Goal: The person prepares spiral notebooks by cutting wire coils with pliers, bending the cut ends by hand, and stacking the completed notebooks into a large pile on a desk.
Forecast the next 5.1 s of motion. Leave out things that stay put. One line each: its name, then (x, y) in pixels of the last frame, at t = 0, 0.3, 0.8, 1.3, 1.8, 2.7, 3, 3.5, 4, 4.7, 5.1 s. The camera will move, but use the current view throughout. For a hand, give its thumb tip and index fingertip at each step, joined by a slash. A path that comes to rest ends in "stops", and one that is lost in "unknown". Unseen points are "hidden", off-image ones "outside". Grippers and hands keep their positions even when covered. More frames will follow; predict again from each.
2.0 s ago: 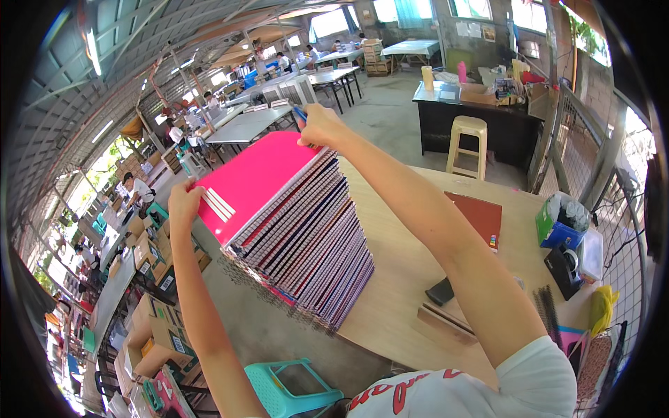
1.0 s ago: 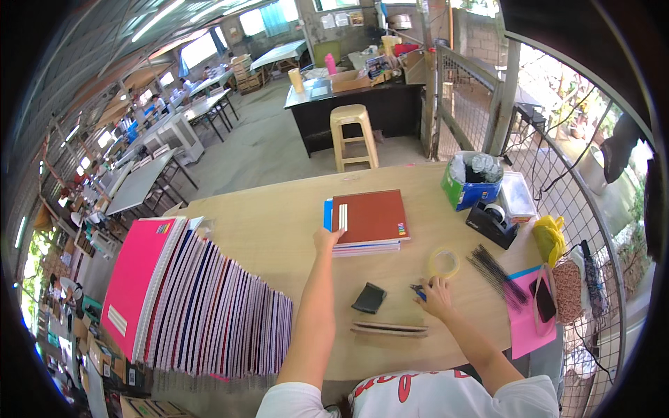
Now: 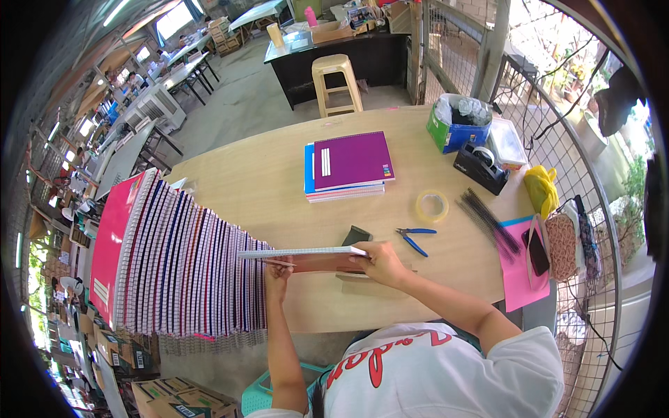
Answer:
brown notebook: (309, 258) (349, 266) (364, 266) stops
dark green rubber pad: (358, 236) (358, 236) (358, 236) (358, 236) (358, 236) (358, 236) (358, 236) (358, 236) (358, 236) (358, 238) (434, 249)
wire spiral coil: hidden hidden hidden (488, 219) (463, 250) (464, 260) (464, 258) (452, 260) (467, 257) (440, 273) (450, 259)
left hand: (294, 268)/(284, 252) (327, 278)/(322, 264) (388, 279)/(383, 260) (426, 250)/(417, 243) (412, 268)/(416, 262) (415, 265)/(419, 261) (416, 263)/(419, 259) (415, 265)/(419, 259) (413, 267)/(416, 255) (433, 282)/(428, 273) (411, 273)/(407, 267)
right hand: (352, 258)/(350, 251) (396, 274)/(392, 265) (398, 274)/(400, 259) (467, 217)/(470, 214) (439, 257)/(430, 249) (433, 266)/(432, 258) (433, 264)/(433, 256) (435, 267)/(433, 260) (427, 270)/(427, 260) (360, 252)/(355, 242) (449, 248)/(427, 252)

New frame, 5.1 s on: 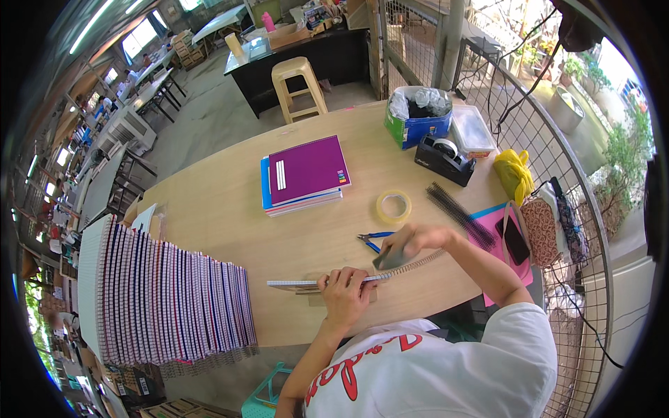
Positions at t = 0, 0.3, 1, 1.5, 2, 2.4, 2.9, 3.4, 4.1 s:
brown notebook: (322, 284) (323, 283) (332, 280) (335, 280) (339, 278) (346, 281) (344, 282) (342, 284) (338, 282)
dark green rubber pad: (391, 257) (392, 257) (379, 255) (354, 266) (345, 258) (337, 261) (323, 263) (305, 279) (295, 271)
wire spiral coil: (410, 266) (414, 267) (401, 269) (397, 275) (380, 269) (367, 279) (364, 282) (354, 287) (343, 285)
left hand: (372, 282)/(366, 277) (374, 281)/(363, 267) (354, 283)/(333, 264) (351, 282)/(331, 266) (339, 283)/(314, 277) (321, 285)/(292, 282) (317, 287)/(293, 283) (317, 285)/(282, 270) (290, 287)/(264, 275)
right hand: (405, 256)/(385, 261) (398, 266)/(392, 254) (385, 255)/(371, 256) (364, 267)/(354, 261) (351, 266)/(344, 253) (344, 272)/(336, 259) (328, 275)/(324, 270) (313, 274)/(306, 276) (300, 280)/(292, 273)

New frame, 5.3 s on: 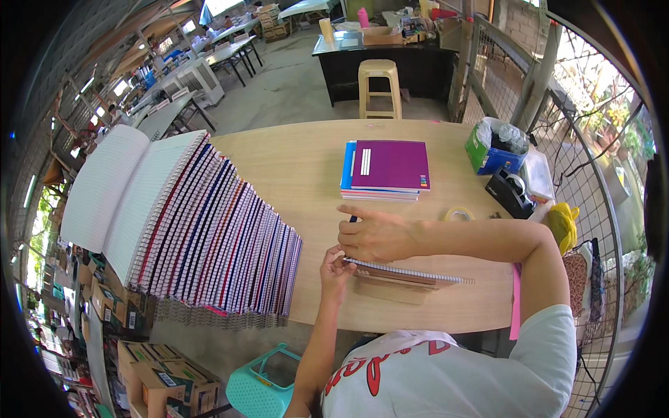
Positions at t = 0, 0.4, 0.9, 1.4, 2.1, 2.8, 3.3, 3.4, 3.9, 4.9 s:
pink spiral notebook: (148, 203) (148, 203) (148, 203) (169, 184) (147, 197) hidden hidden hidden hidden hidden
brown notebook: (400, 276) (401, 277) (393, 281) (396, 290) (87, 172) (139, 196) stops
purple notebook: (390, 165) (390, 165) (390, 165) (390, 165) (390, 165) (390, 165) (390, 165) (390, 164) (390, 164) (361, 221)
blue-handled pliers: (353, 222) (355, 256) (353, 265) (347, 296) (167, 77) (219, 114) (426, 240) (429, 239) (445, 240) (445, 240)
left hand: (357, 262)/(344, 245) (359, 262)/(341, 241) (350, 267)/(327, 246) (112, 247)/(143, 243) (75, 277)/(89, 238) (94, 271)/(91, 262) (343, 180)/(334, 178) (358, 177)/(346, 174) (359, 180)/(346, 172) (332, 251)/(318, 232)
right hand: (363, 250)/(357, 249) (375, 258)/(375, 253) (369, 270)/(359, 250) (378, 278)/(350, 266) (145, 81)/(165, 61) (226, 132)/(249, 113) (422, 251)/(429, 233) (425, 252)/(432, 233) (438, 237)/(443, 222) (413, 236)/(416, 226)

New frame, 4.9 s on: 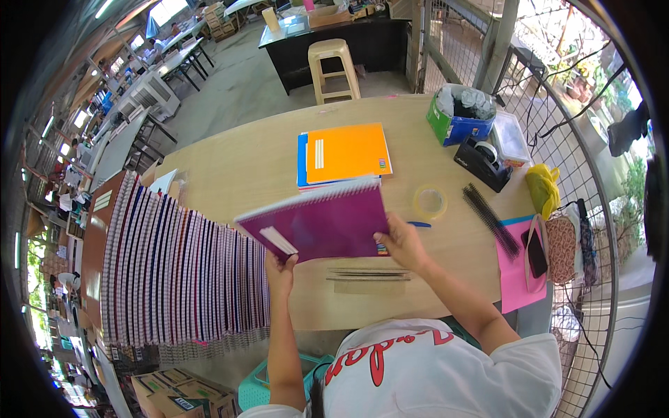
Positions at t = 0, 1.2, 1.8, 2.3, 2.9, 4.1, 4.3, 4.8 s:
purple notebook: (319, 223) (376, 286) (396, 281) (388, 285) (383, 281) (369, 285) (380, 288) (393, 298)
dark green rubber pad: (355, 237) (355, 237) (355, 237) (355, 237) (355, 237) (394, 241) (431, 273) (428, 276)
wire spiral coil: hidden hidden (472, 228) (466, 257) (454, 269) (447, 287) (451, 292) (447, 293)
left hand: (298, 255)/(280, 239) (413, 277)/(415, 261) (423, 266)/(415, 256) (411, 291)/(417, 287) (415, 277)/(417, 273) (412, 295)/(410, 288) (404, 293)/(404, 288) (403, 296)/(400, 279)
right hand: (376, 230)/(377, 219) (444, 243)/(444, 234) (463, 232)/(458, 222) (435, 284)/(427, 279) (434, 283)/(429, 273) (399, 261)/(389, 249) (443, 283)/(423, 278) (432, 289)/(416, 277)

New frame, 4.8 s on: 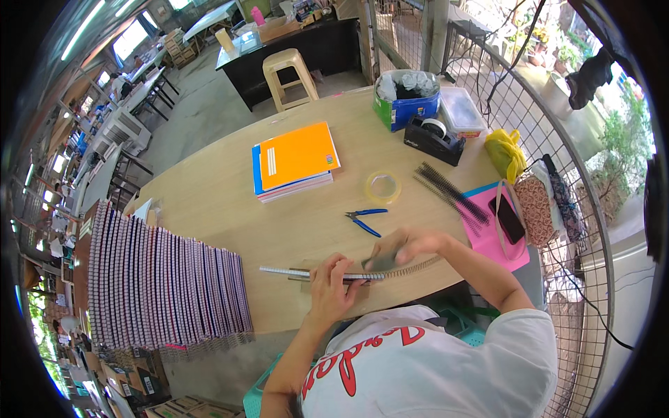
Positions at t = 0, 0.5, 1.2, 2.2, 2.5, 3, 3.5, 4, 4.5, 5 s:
purple notebook: (317, 275) (322, 275) (331, 275) (335, 280) (323, 277) (330, 277) (352, 274) stops
blue-handled pliers: (363, 218) (363, 218) (363, 218) (363, 218) (363, 218) (363, 218) (369, 223) (310, 230) (283, 230) (337, 259)
dark green rubber pad: (383, 258) (368, 255) (345, 250) (319, 255) (308, 254) (288, 260) (320, 246) stops
wire spiral coil: (403, 272) (385, 282) (363, 271) (350, 283) (343, 278) (337, 276) (357, 269) (361, 266) (361, 264) (359, 275)
left hand: (361, 281)/(350, 263) (340, 279)/(323, 268) (311, 274)/(291, 269) (312, 278)/(284, 260) (295, 275)/(269, 260) (286, 274)/(262, 258) (301, 269)/(295, 263) (302, 264)/(291, 250) (304, 261)/(288, 245) (306, 260)/(285, 244)
right hand: (385, 269)/(370, 261) (371, 271)/(356, 260) (350, 272)/(342, 258) (323, 270)/(317, 257) (309, 269)/(304, 257) (292, 268)/(288, 261) (374, 233)/(380, 211) (320, 233)/(310, 217) (303, 252)/(293, 247) (344, 272)/(336, 249)

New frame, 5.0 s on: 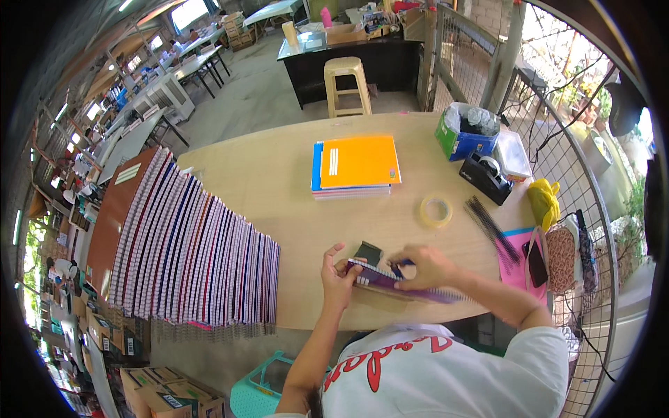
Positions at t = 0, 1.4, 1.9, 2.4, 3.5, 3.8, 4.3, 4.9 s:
purple notebook: (397, 283) (477, 265) (453, 273) stops
orange notebook: (360, 161) (360, 161) (365, 164) (388, 194) (367, 273) (365, 272) (362, 272) (364, 279)
blue-handled pliers: (398, 268) (520, 235) (483, 248) (492, 245) stops
wire spiral coil: (406, 287) (509, 245) (481, 257) stops
wire spiral coil: hidden hidden hidden hidden hidden hidden (503, 208) (453, 275)
left hand: (361, 263)/(341, 243) (375, 281)/(390, 260) (334, 175)/(329, 174) (338, 192)/(329, 180) (350, 285)/(343, 269) (414, 276)/(415, 260) (428, 262)/(420, 254) (413, 285)/(418, 283)
right hand: (399, 281)/(395, 258) (510, 256)/(508, 248) (479, 258)/(486, 246) (425, 208)/(435, 190) (399, 286)/(399, 269) (465, 232)/(464, 224) (492, 197)/(492, 191) (438, 279)/(432, 274)

